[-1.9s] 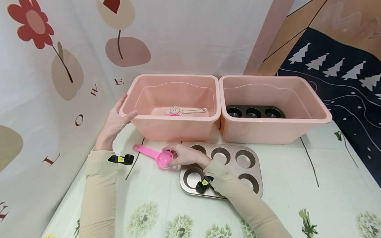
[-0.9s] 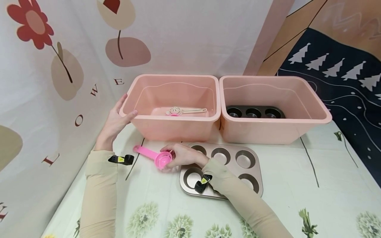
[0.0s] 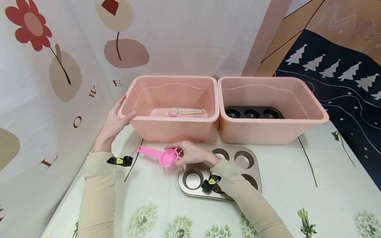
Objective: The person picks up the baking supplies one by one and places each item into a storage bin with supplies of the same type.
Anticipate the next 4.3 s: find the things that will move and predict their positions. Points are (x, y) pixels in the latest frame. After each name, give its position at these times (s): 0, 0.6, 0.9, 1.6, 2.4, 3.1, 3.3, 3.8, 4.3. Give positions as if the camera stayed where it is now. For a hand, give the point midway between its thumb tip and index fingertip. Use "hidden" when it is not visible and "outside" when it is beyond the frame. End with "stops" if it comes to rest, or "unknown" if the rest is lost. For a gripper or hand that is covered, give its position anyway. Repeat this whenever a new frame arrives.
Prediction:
pink plastic egg separator: (162, 155) (167, 153) (171, 152) (176, 147) (177, 139) (178, 124) (180, 120) (182, 112) (182, 108)
right hand: (164, 158) (171, 156) (175, 155) (182, 151) (183, 143) (185, 129) (186, 123) (187, 115) (185, 107)

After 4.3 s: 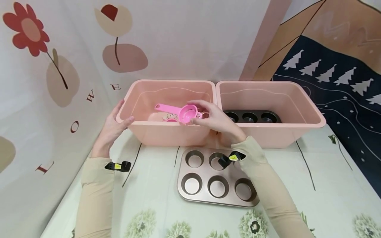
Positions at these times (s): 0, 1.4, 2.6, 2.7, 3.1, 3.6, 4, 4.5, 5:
pink plastic egg separator: (180, 112) (172, 119) stops
left hand: (122, 108) (120, 110) (122, 135) (123, 137) (125, 141) (129, 144) (131, 146) (135, 149) (143, 154)
right hand: (184, 112) (200, 110) (251, 111) (256, 110) (272, 110) (289, 109) (299, 111) (304, 110) (308, 106)

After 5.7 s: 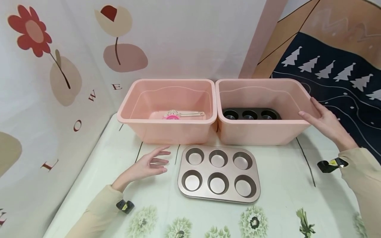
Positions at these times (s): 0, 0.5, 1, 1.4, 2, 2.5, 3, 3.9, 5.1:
champagne six-cup muffin tin: (218, 173) (218, 173) (218, 173) (218, 173) (219, 173) (219, 172) (220, 171) (222, 171) (231, 169)
left hand: (162, 158) (171, 162) (177, 163) (178, 163) (179, 163) (182, 161) (184, 161) (185, 162) (190, 159)

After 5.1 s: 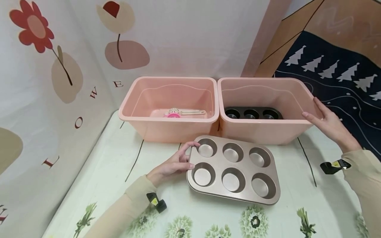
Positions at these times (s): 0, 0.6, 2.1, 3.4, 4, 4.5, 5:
champagne six-cup muffin tin: (233, 168) (239, 171) (260, 157) (265, 107) (264, 98) (265, 95) (271, 96)
left hand: (192, 157) (196, 157) (208, 142) (215, 105) (220, 91) (224, 85) (232, 82)

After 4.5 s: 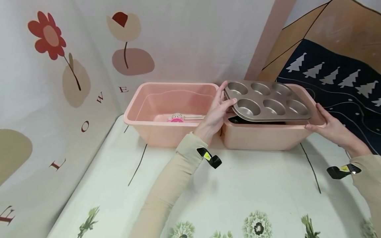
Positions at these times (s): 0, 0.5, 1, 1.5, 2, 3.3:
champagne six-cup muffin tin: (267, 100) (272, 100) (270, 103) (264, 106) (261, 112) (256, 121)
left hand: (227, 90) (234, 87) (237, 86) (241, 90) (241, 95) (232, 93)

